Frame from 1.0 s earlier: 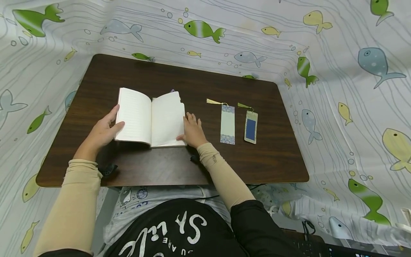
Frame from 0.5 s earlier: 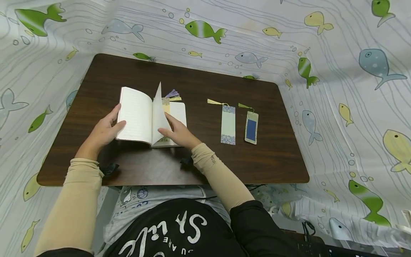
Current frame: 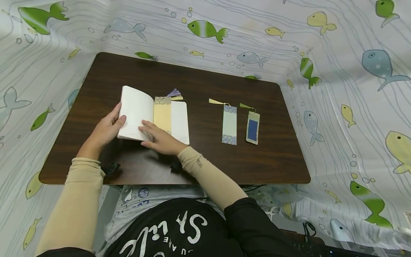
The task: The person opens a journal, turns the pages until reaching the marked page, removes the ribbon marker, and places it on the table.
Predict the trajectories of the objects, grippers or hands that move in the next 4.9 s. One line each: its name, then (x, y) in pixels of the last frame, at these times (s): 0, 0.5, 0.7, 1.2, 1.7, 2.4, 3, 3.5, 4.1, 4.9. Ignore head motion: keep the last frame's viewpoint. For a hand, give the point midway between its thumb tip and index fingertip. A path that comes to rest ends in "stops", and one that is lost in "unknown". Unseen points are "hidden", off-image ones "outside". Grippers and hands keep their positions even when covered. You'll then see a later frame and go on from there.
yellow bookmark with yellow tassel: (162, 119) (161, 119) (160, 119) (195, 120) (212, 121) stops
right hand: (136, 134) (165, 118) (160, 118) (192, 119) (201, 119) (176, 125) (156, 126) (149, 137) (177, 130) (148, 128)

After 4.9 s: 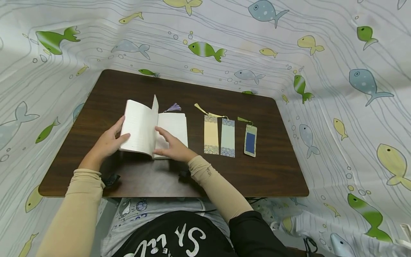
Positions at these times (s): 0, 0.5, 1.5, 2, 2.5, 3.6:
red bookmark with purple tassel: hidden hidden hidden (162, 134) hidden (194, 131)
right hand: (150, 139) (144, 148) (175, 139) (142, 140) unknown

